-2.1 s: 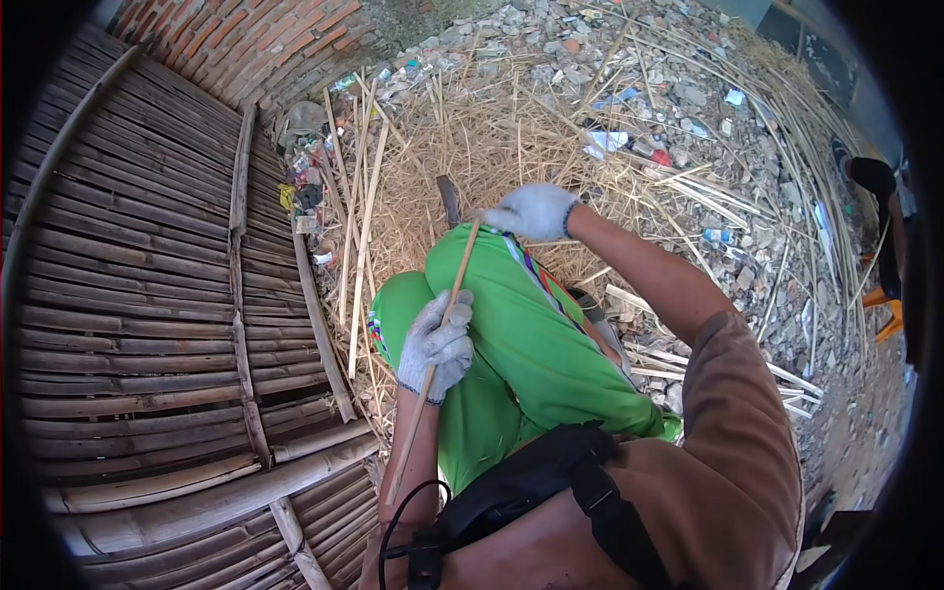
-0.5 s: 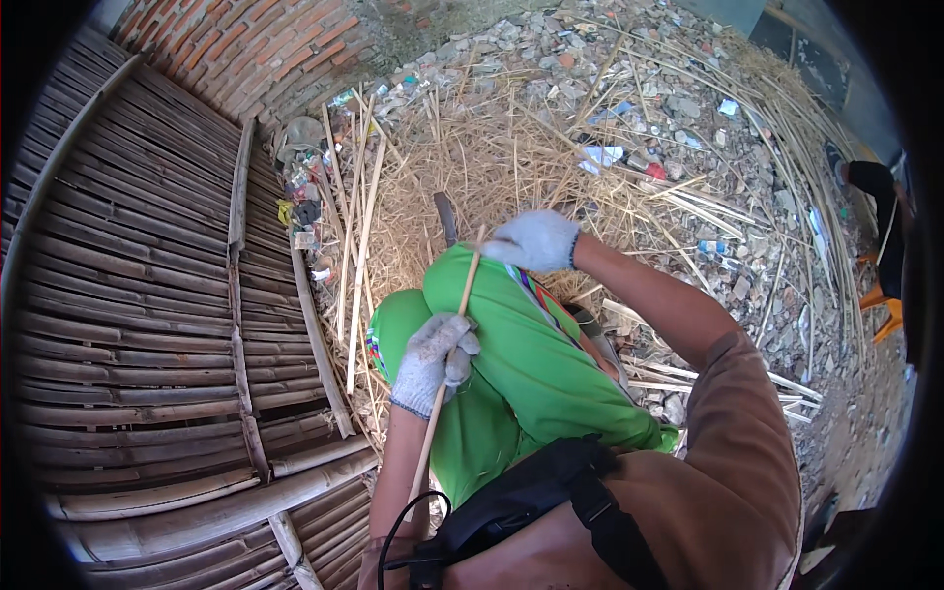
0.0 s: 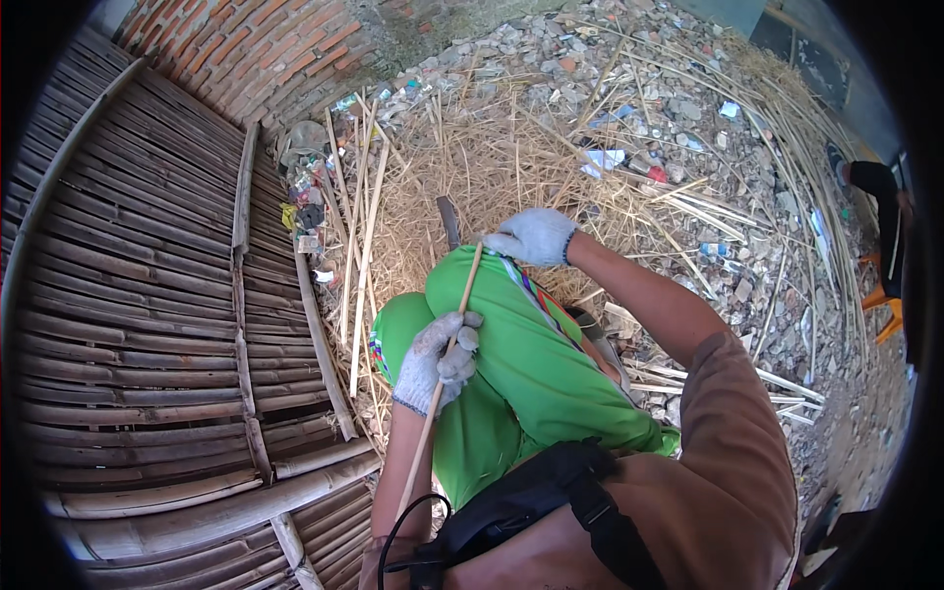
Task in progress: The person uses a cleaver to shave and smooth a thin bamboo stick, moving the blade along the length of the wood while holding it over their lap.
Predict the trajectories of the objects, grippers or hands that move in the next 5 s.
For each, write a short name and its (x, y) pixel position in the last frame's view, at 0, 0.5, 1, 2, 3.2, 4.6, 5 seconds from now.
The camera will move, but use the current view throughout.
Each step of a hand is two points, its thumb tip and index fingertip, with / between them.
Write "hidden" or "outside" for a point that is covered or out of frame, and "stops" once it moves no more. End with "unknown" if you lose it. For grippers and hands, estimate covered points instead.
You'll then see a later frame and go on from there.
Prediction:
left hand: (449, 317)/(473, 321) (448, 322)/(470, 325) (446, 321)/(469, 324) (462, 327)/(471, 333) (460, 329)/(469, 333) (458, 330)/(467, 339) (459, 331)/(467, 341)

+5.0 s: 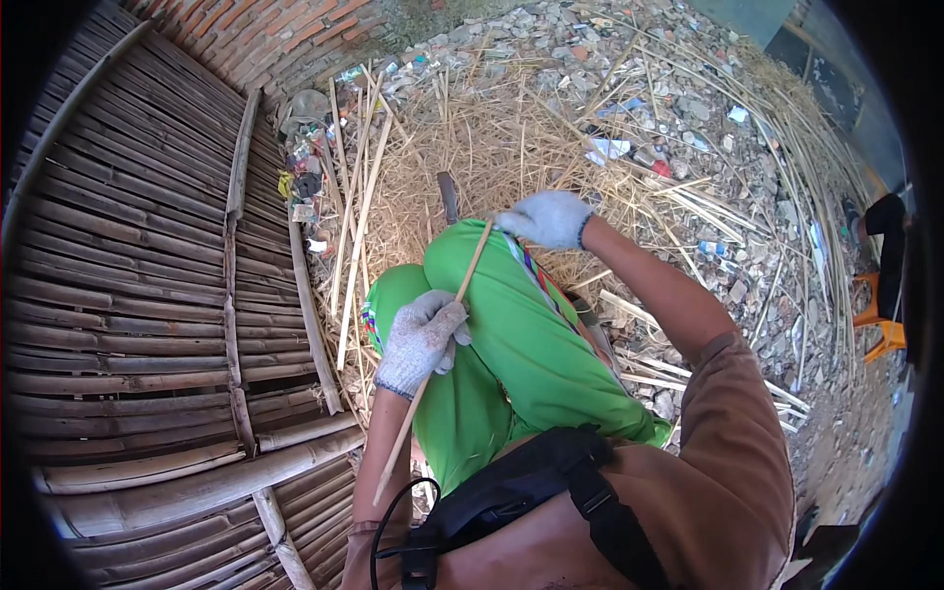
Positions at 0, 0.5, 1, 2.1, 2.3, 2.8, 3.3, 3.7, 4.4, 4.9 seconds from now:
thin bamboo stick: (437, 357) (438, 355) (434, 355) (439, 357) (441, 356) (435, 346) (417, 346) (436, 362) (419, 342) (446, 334)
small red-handled knife: (513, 215) (517, 213) (498, 234) (517, 218) (518, 218) (541, 192) (488, 213) (485, 246) (495, 239) (503, 231)
left hand: (457, 305)/(465, 317) (462, 310)/(463, 318) (462, 312)/(460, 319) (464, 315)/(458, 320) (464, 316)/(456, 320) (450, 300)/(460, 307) (422, 299)/(440, 298) (449, 304)/(462, 306) (243, 435)/(258, 379) (280, 546)/(258, 490)
right hand: (497, 223)/(519, 229) (499, 224)/(525, 231) (490, 238)/(518, 244) (503, 221)/(534, 232) (501, 226)/(529, 236) (517, 201)/(544, 214) (478, 224)/(508, 212) (479, 247)/(502, 246) (485, 247)/(510, 246) (493, 242)/(519, 235)

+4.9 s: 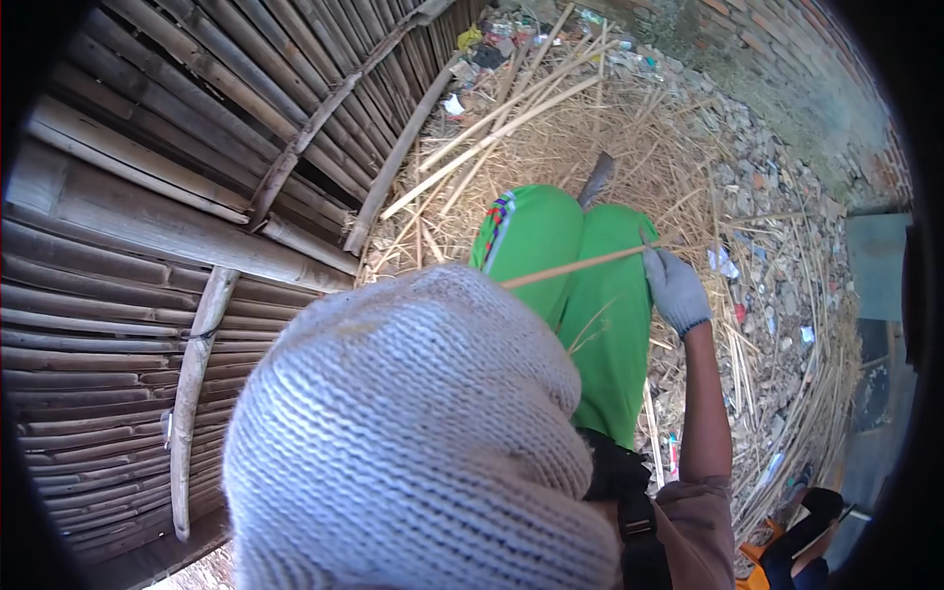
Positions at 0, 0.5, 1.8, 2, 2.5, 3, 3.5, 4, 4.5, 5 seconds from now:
thin bamboo stick: (534, 277) (513, 262) (546, 273) (543, 269) (553, 296) (553, 298) (548, 301) (541, 295) stops
small red-handled knife: (652, 249) (640, 251) (642, 255) (634, 249) (638, 249) (639, 247) (635, 249) stops
left hand: (381, 420)/(412, 307) (548, 269)/(559, 236) (587, 269)/(590, 252) (589, 267)/(590, 250) (599, 284)/(604, 269) (591, 294)/(598, 266) (546, 274)/(564, 275) (570, 276)/(567, 280) (571, 276)/(566, 281) (565, 281)/(560, 284)
right hand: (646, 251)/(652, 262) (637, 248)/(636, 266) (643, 265)/(642, 250) (638, 264)/(637, 249) (641, 261)/(640, 250) (641, 257)/(640, 248) (637, 263)/(637, 253) stops

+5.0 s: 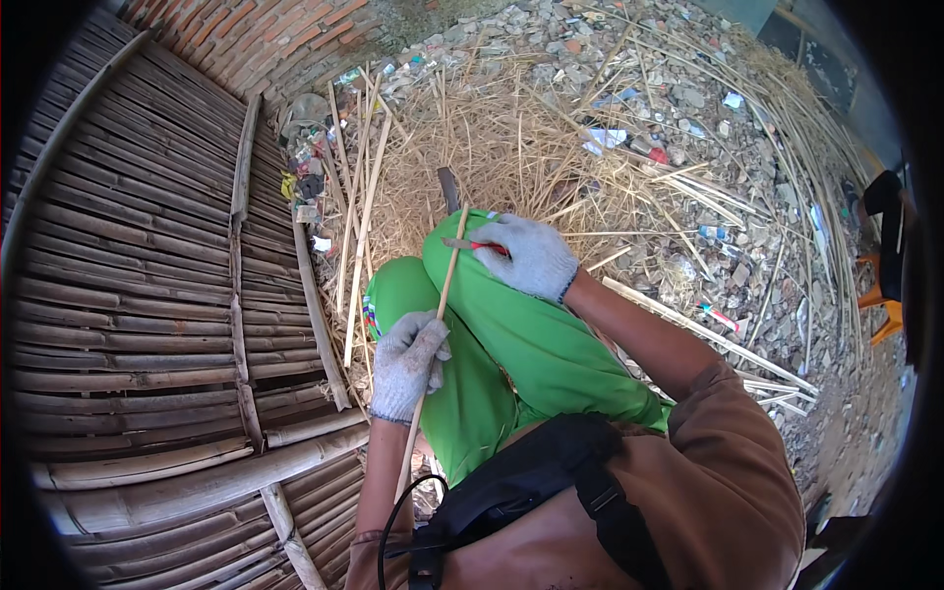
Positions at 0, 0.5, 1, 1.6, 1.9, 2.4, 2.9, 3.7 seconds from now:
small red-handled knife: (476, 245) (478, 246) (478, 245) (505, 202) (501, 210) (488, 213) (475, 242) (486, 227)
left hand: (438, 325)/(444, 327) (430, 327)/(438, 331) (427, 333)/(435, 334) (425, 333)/(437, 334) (420, 332)/(438, 333) (418, 336)/(437, 337) (421, 340)/(436, 333) (436, 331)/(440, 333)
right hand: (485, 251)/(485, 243) (484, 253)/(483, 244) (488, 246)/(487, 239) (496, 215)/(495, 208) (494, 219)/(495, 214) (490, 225)/(492, 221) (485, 244)/(483, 237) (490, 231)/(496, 229)

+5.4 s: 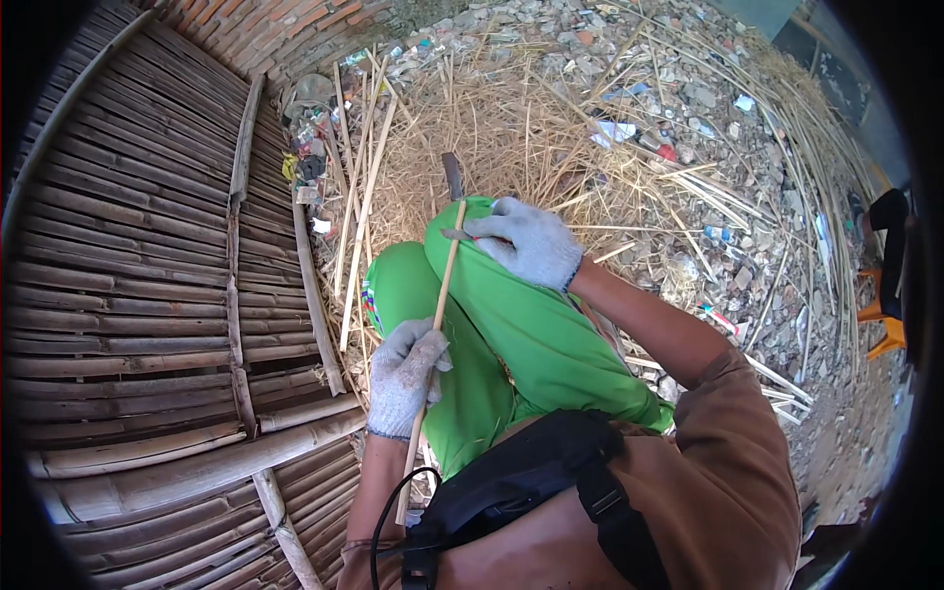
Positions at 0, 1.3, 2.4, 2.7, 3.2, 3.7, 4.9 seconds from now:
thin bamboo stick: (432, 354) (429, 354) (422, 348) (424, 348) (403, 358) (356, 187) (364, 222)
small red-handled knife: (475, 236) (486, 223) (479, 204) (486, 169) (471, 192) (523, 174) (603, 248)
left hand: (439, 335)/(443, 329) (436, 338)/(440, 337) (428, 344)/(429, 344) (433, 345)/(428, 337) (401, 325)/(416, 301) (284, 199)/(290, 222) (241, 207)/(266, 183)
right hand: (485, 243)/(474, 231) (491, 231)/(486, 222) (469, 208)/(485, 196) (467, 184)/(490, 174) (453, 217)/(460, 209) (494, 185)/(512, 186) (581, 250)/(596, 273)

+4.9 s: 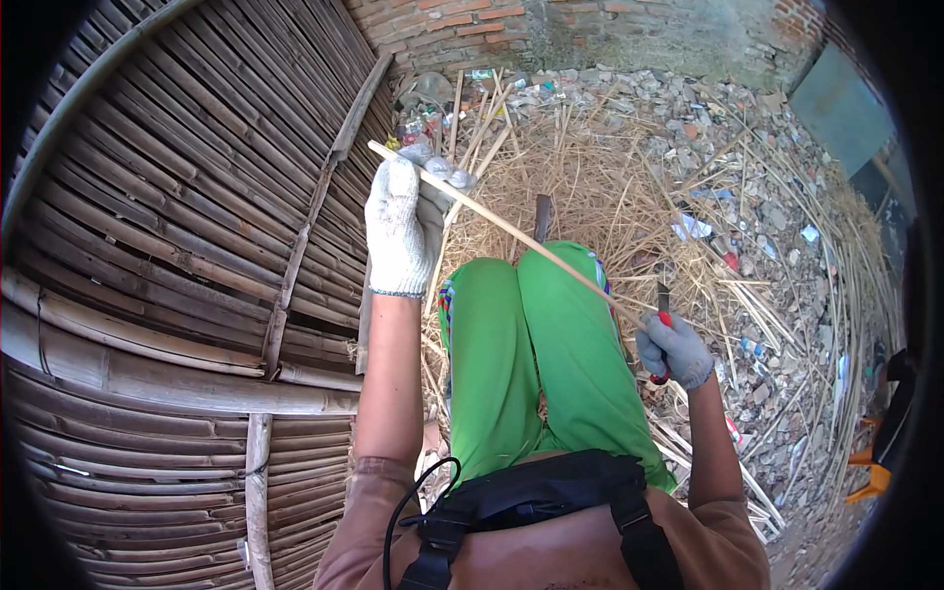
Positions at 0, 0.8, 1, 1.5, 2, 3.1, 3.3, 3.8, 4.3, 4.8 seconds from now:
thin bamboo stick: (504, 226) (534, 331) (531, 339) (535, 299) (523, 262) (519, 345) (515, 349) (509, 362) (494, 377) (494, 373)
small red-handled knife: (665, 322) (616, 249) (597, 243) (661, 299) (746, 427) (587, 276) (580, 273) (575, 278) (571, 274) (581, 262)
left hand: (402, 163)/(427, 154) (519, 352)/(531, 343) (523, 340)/(542, 333) (523, 317)/(538, 304) (518, 291)/(529, 279) (531, 329)/(536, 311) (539, 310)/(544, 307) (526, 342)/(532, 345) (500, 372)/(504, 379) (508, 357)/(510, 363)
right hand: (648, 318)/(652, 342) (595, 249)/(608, 240) (576, 249)/(590, 232) (639, 314)/(614, 334) (713, 494)/(654, 500) (582, 278)/(590, 276) (577, 277)/(584, 275) (566, 279)/(582, 283) (564, 278)/(573, 279) (574, 268)/(574, 266)

